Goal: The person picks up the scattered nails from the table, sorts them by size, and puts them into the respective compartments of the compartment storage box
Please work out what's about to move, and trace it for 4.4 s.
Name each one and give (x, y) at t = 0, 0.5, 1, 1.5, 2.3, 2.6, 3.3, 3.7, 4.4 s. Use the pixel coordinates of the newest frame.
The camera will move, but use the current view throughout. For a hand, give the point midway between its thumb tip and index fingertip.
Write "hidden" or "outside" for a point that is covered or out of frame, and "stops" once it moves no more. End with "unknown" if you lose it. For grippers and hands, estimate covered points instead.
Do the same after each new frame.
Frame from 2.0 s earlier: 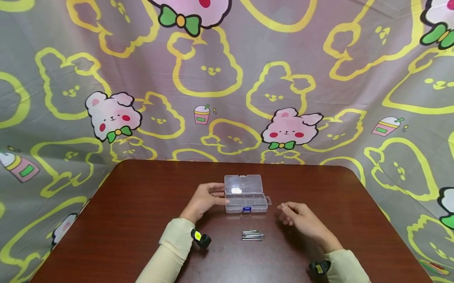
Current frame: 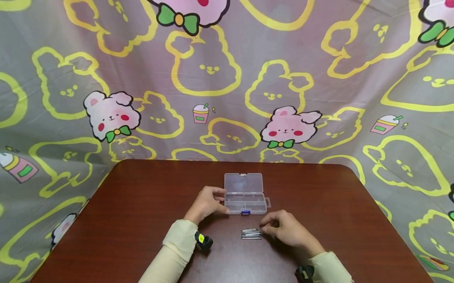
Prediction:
silver metal nail: hidden hidden hidden hidden (252, 230) (253, 226) (254, 216) (256, 210) (254, 204)
right hand: (261, 229) (262, 236) (263, 235) (263, 236) (263, 231) (263, 227) (264, 218) (265, 212) (262, 204)

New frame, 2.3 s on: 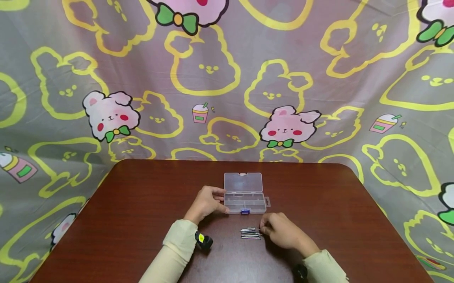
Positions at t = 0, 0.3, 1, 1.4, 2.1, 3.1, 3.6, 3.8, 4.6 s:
silver metal nail: (252, 230) (252, 225) (254, 215) (255, 210) (253, 203) (247, 195) stops
right hand: (262, 230) (262, 226) (263, 218) (264, 212) (262, 203) (258, 197) (255, 195) (257, 196) (259, 207)

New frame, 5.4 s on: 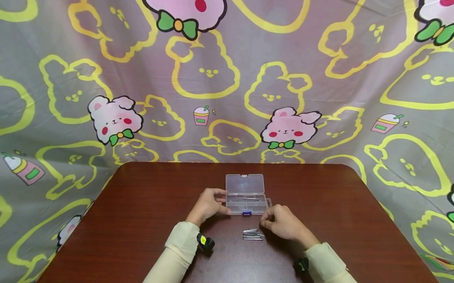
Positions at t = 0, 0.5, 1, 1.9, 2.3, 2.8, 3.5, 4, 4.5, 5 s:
silver metal nail: hidden (252, 239) (252, 240) (252, 241) (253, 240) (254, 240) (255, 224) (254, 217) (255, 207) (252, 200)
right hand: (262, 224) (262, 236) (262, 244) (262, 245) (265, 243) (266, 238) (266, 225) (264, 218) (264, 208) (261, 202)

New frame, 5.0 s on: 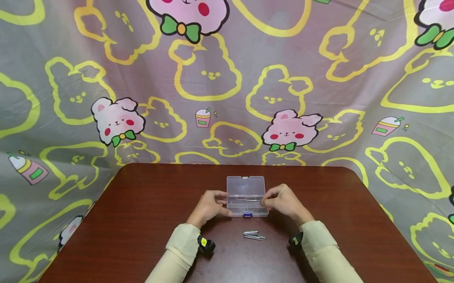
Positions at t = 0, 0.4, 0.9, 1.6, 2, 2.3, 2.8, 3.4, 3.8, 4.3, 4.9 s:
right hand: (262, 204) (260, 201) (259, 200) (258, 201) (260, 202) (261, 204) (261, 213) (260, 228) (260, 241) (261, 244) (261, 246)

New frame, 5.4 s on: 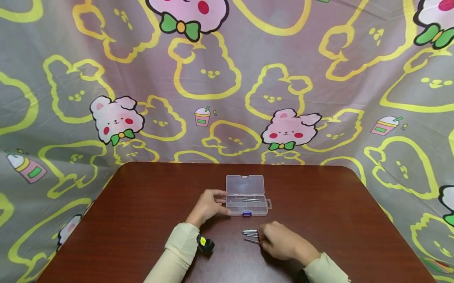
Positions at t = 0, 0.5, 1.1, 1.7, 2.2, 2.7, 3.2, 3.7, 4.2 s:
silver metal nail: (253, 241) (254, 236) (255, 228) (255, 218) (254, 208) (253, 199) (251, 197) stops
right hand: (263, 244) (265, 239) (263, 228) (264, 220) (264, 209) (263, 203) (261, 198) (257, 197) (256, 197)

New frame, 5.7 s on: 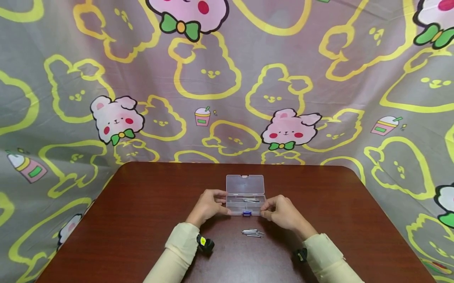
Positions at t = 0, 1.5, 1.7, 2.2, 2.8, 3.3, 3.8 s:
silver metal nail: hidden (252, 235) (252, 236) (256, 230) (256, 212) (254, 207) (253, 204)
right hand: (261, 215) (260, 240) (261, 239) (265, 227) (263, 214) (262, 207) (262, 206)

